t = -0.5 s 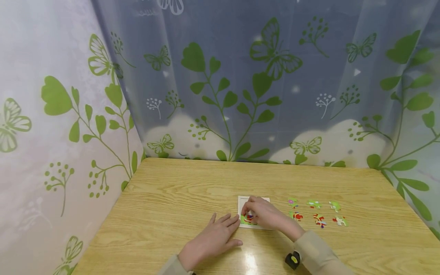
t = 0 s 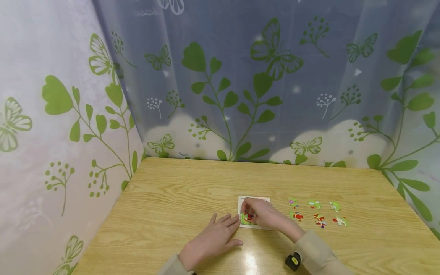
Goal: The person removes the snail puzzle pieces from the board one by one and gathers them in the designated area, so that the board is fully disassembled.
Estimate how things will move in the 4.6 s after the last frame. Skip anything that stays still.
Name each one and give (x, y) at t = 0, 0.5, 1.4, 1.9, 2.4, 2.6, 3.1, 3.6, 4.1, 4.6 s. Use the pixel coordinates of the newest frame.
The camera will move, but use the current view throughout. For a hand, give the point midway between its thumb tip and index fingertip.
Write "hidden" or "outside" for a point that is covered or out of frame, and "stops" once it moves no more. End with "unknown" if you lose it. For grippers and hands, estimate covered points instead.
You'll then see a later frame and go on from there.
green and red corner puzzle piece: (245, 218) (245, 218) (267, 208) (289, 213) (296, 223) (297, 227) (298, 232) stops
right hand: (247, 211) (243, 209) (264, 198) (283, 202) (291, 215) (292, 221) (291, 223) (290, 209) (276, 204) (261, 209)

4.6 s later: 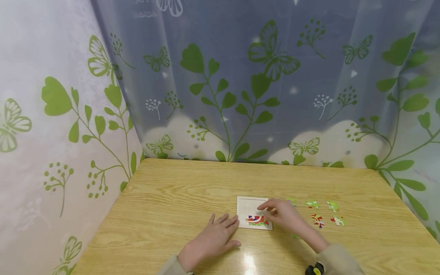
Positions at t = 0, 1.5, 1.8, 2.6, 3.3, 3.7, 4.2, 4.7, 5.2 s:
striped snail shell puzzle piece: (254, 220) (254, 220) (255, 219) (253, 213) (260, 209) (276, 210) (300, 212) (315, 222) (319, 233)
right hand: (259, 209) (256, 215) (257, 215) (254, 207) (260, 201) (276, 201) (300, 203) (313, 214) (317, 227)

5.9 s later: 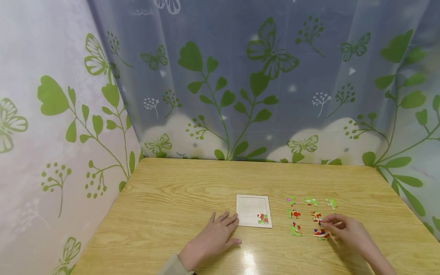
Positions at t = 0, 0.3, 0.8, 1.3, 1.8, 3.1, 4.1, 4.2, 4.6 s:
green, red and white corner puzzle piece: (263, 218) (263, 218) (263, 218) (263, 218) (263, 218) (262, 218) (263, 215) (266, 215) (277, 212)
right hand: (316, 219) (313, 213) (298, 207) (281, 206) (265, 208) (258, 211) (260, 209) (262, 208) (272, 204)

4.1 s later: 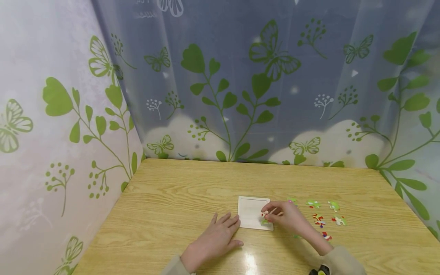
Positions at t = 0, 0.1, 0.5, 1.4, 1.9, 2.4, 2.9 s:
green, red and white corner puzzle piece: (265, 217) (267, 217) (279, 214) (314, 211) (334, 218) (342, 234) (343, 238)
right hand: (261, 211) (263, 209) (273, 206) (307, 203) (326, 211) (334, 225) (334, 228)

